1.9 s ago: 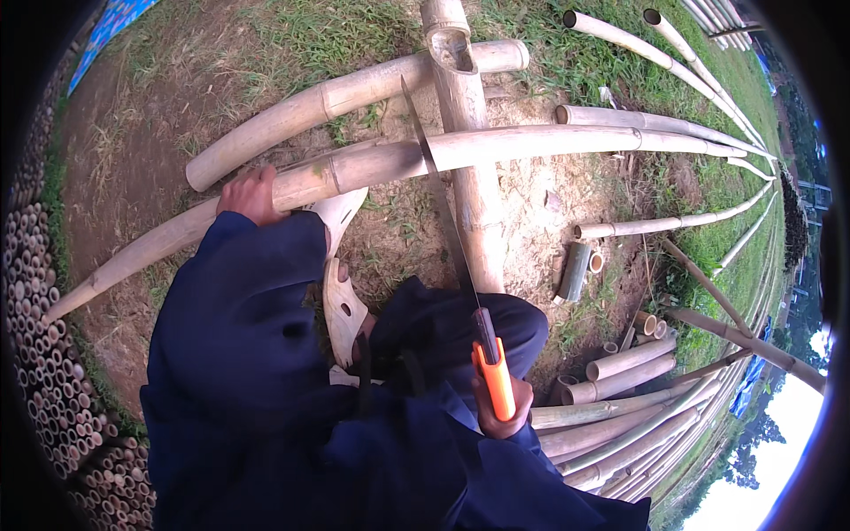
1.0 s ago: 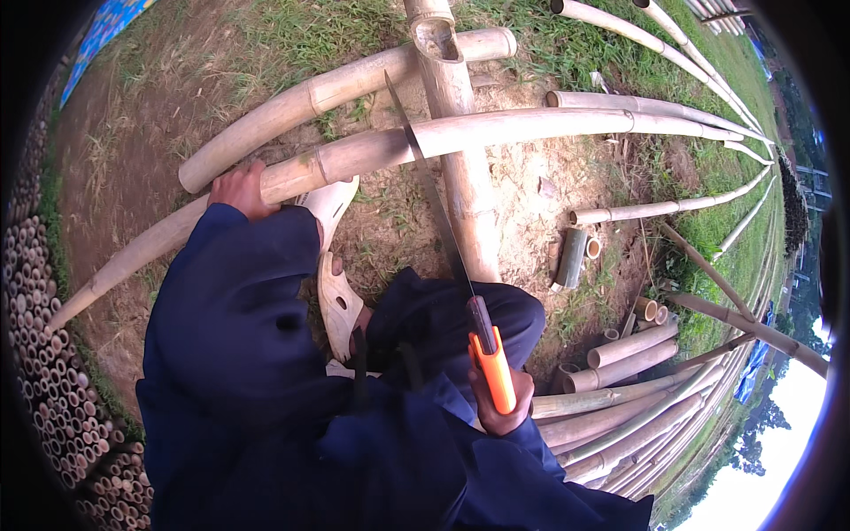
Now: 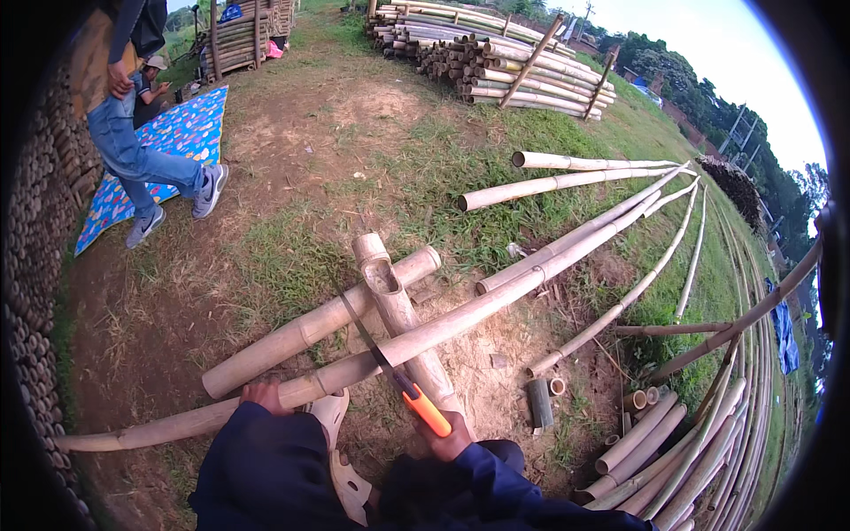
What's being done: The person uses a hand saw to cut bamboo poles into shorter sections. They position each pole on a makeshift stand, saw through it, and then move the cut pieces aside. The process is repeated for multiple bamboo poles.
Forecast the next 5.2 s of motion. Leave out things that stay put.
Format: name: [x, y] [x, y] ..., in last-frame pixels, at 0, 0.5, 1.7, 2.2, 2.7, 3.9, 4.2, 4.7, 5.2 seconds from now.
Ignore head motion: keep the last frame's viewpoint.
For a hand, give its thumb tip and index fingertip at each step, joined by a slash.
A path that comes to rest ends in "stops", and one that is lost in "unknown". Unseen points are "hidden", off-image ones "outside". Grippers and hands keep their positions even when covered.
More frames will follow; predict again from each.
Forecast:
hand saw with orange handle: [389, 369] [381, 364] [378, 364] [382, 360] [384, 365] [403, 404] [411, 422] [366, 347] [375, 361]
long bamboo pole: [471, 312] [440, 319] [427, 324] [428, 319] [427, 312] [423, 323] [420, 319] [420, 324] [416, 312]
left hand: [290, 413]/[272, 384] [277, 413]/[261, 383] [283, 391]/[257, 376] [279, 369]/[256, 371] [272, 361]/[254, 373] [289, 391]/[262, 383] [282, 391]/[255, 382] [286, 396]/[264, 368] [271, 395]/[261, 368]
right hand: [416, 422]/[421, 425] [401, 420]/[409, 425] [397, 416]/[401, 418] [406, 420]/[410, 420] [406, 423]/[409, 423] [422, 456]/[421, 446] [432, 475]/[431, 459] [373, 387]/[379, 387] [399, 411]/[405, 413]

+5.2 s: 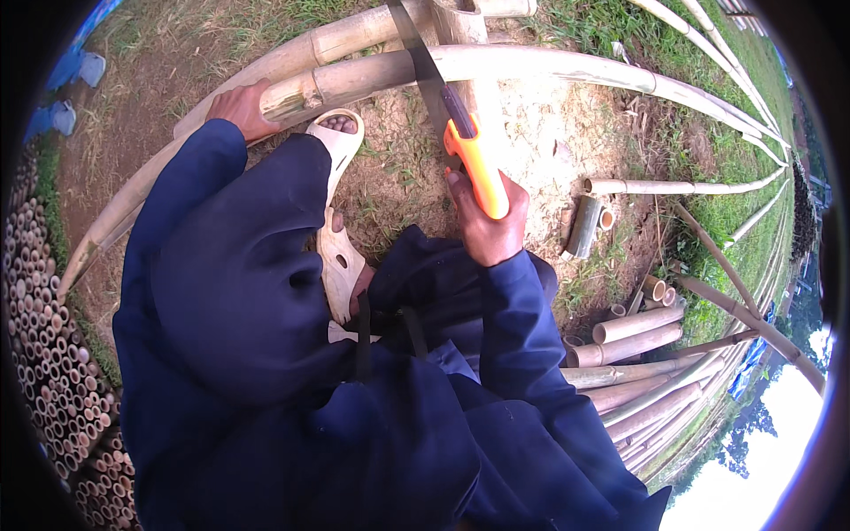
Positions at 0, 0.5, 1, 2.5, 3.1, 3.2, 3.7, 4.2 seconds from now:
hand saw with orange handle: [444, 96] [448, 127] [465, 167] [452, 146] [461, 161] [433, 93] [429, 78] [436, 96]
long bamboo pole: [511, 61] [510, 66] [515, 71] [518, 75] [512, 75] [512, 73] [517, 79] [521, 83]
left hand: [274, 126]/[268, 91] [274, 127]/[268, 87] [280, 124]/[274, 85] [290, 130]/[278, 97] [286, 132]/[281, 90] [285, 130]/[280, 92] [285, 136]/[283, 99] [288, 137]/[287, 101]
right hand: [453, 181]/[460, 185] [450, 215]/[453, 204] [463, 247]/[470, 220] [452, 227]/[454, 218] [463, 245]/[467, 228] [439, 170]/[444, 179] [428, 156]/[437, 169] [434, 174]/[441, 189]

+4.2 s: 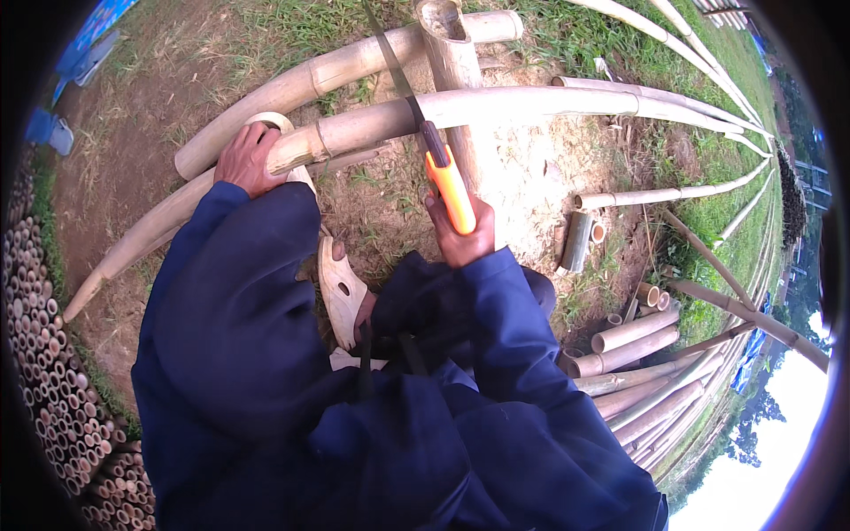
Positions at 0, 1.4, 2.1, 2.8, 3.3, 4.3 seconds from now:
hand saw with orange handle: [425, 126] [423, 127] [451, 235] [565, 324] [582, 350] hidden
long bamboo pole: [502, 104] [498, 104] [488, 106] [553, 97] stops
shorter bamboo section: hidden hidden hidden [206, 152] [212, 173] [222, 190]
left hand: [281, 173]/[277, 137] [282, 172]/[280, 133] [269, 178]/[267, 142] [251, 133]/[246, 94] [267, 131]/[252, 111] [251, 153]/[241, 147]
right hand: [429, 202]/[437, 216] [428, 208]/[432, 208] [457, 322]/[459, 302] [563, 430]/[569, 408] [553, 414]/[553, 411] [518, 364]/[524, 357]

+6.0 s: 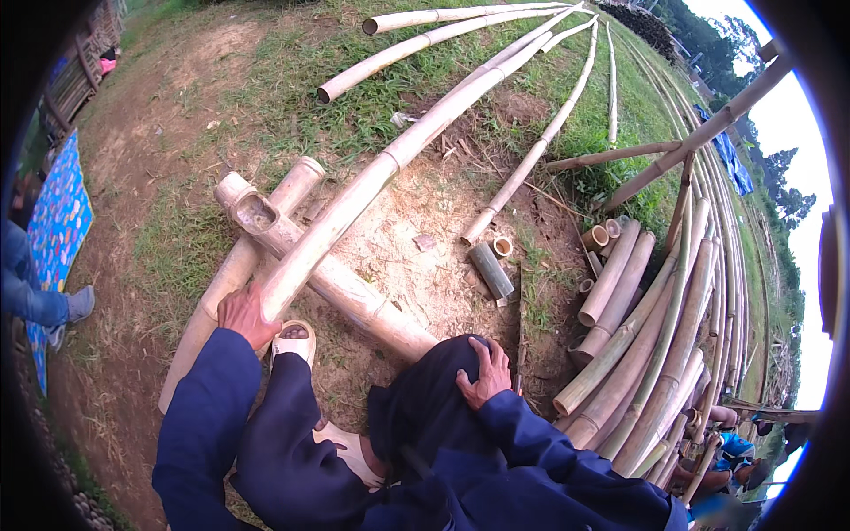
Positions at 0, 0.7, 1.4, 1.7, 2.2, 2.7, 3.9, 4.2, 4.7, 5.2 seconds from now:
long bamboo pole: [385, 166] [349, 232] [306, 278] [304, 295] [217, 402] [260, 387] [216, 383] [210, 369] [212, 365] [219, 376]
thin bamboo measuring strip: [189, 451] [189, 451] [189, 451] [189, 451] [189, 451] [189, 451] [189, 451] [189, 451] [204, 431] [218, 456]
left hand: [272, 324]/[254, 296] [195, 494]/[171, 472] [305, 311]/[273, 279] [303, 321]/[285, 299] [194, 483]/[169, 458] [195, 507]/[172, 490] [145, 435]/[158, 437] [163, 453]/[168, 451] [216, 425]/[208, 420] [235, 458]/[223, 448]
right hand: [459, 374]/[473, 339] [458, 373]/[476, 337] [473, 362]/[493, 324] [475, 356]/[495, 317] [479, 345]/[500, 302] [396, 318]/[406, 261] [282, 341]/[240, 330] [247, 333]/[212, 328] [242, 329]/[209, 326] [256, 341]/[219, 335]

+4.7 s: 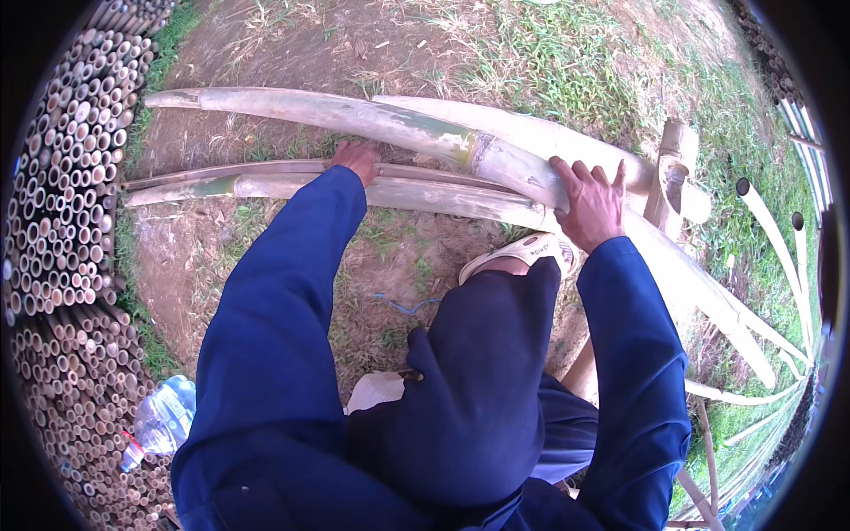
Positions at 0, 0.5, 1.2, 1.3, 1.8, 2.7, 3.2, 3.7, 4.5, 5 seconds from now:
hand saw with orange handle: [623, 504] [623, 504] [623, 504] [623, 504] [623, 504] [623, 504] [623, 504] [585, 472] [692, 520] [697, 441]
long bamboo pole: [465, 147] [452, 162] [456, 190] [464, 191] [455, 209] [596, 255] [619, 244] [632, 251] [615, 259] [602, 258]
thin bamboo measuring strip: [376, 170] [369, 218] [321, 196] [327, 179] [329, 163] [572, 231] [574, 226] [591, 225] [554, 213] [543, 216]
left hand: [377, 170]/[374, 155] [355, 218]/[363, 200] [392, 208]/[407, 192] [381, 191]/[395, 172] [349, 156]/[357, 134] [517, 241]/[535, 183] [508, 217]/[536, 169] [520, 222]/[542, 170] [536, 240]/[542, 200] [536, 244]/[545, 202]
right hand: [565, 205]/[554, 159] [554, 224]/[547, 176] [561, 306]/[569, 267] [567, 302]/[569, 262] [548, 256]/[547, 207] [535, 228]/[539, 196] [561, 465]/[568, 469] [495, 443]/[505, 446] [582, 454]/[592, 443] [580, 395]/[583, 395]

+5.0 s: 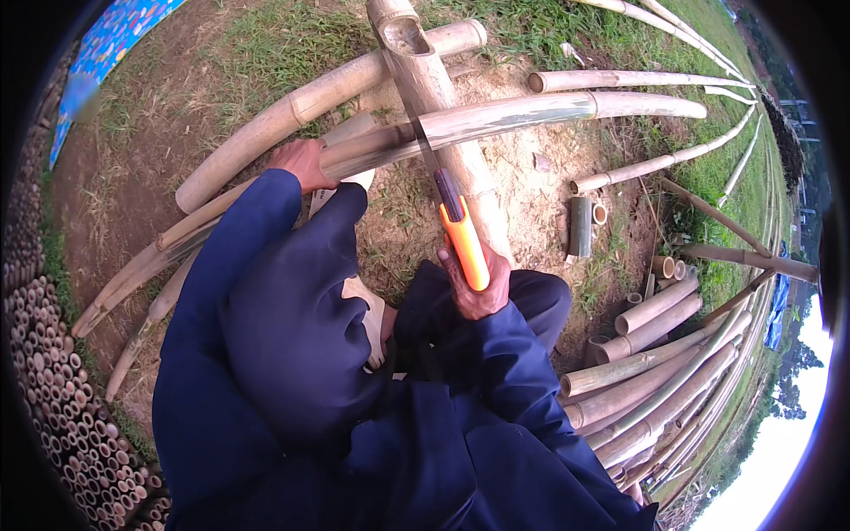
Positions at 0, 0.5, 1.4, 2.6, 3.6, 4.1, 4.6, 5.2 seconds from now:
hand saw with orange handle: [437, 173] [428, 161] [431, 144] [465, 254] [465, 240] [458, 205] [454, 203] [429, 146]
thin bamboo measuring strip: [299, 165] [294, 164] [298, 160] [225, 131] stops
left hand: [331, 184]/[318, 152] [331, 185]/[316, 158] [332, 187]/[318, 157] [353, 178]/[337, 150] [352, 173]/[337, 145] [355, 175]/[336, 149] [354, 173]/[340, 143] [350, 170]/[336, 140]
right hand: [444, 259]/[452, 257] [439, 253]/[445, 248] [441, 228]/[444, 226] [471, 342]/[473, 316] [469, 310]/[470, 299] [465, 282]/[468, 278] [463, 286]/[466, 280] [440, 238]/[449, 245]

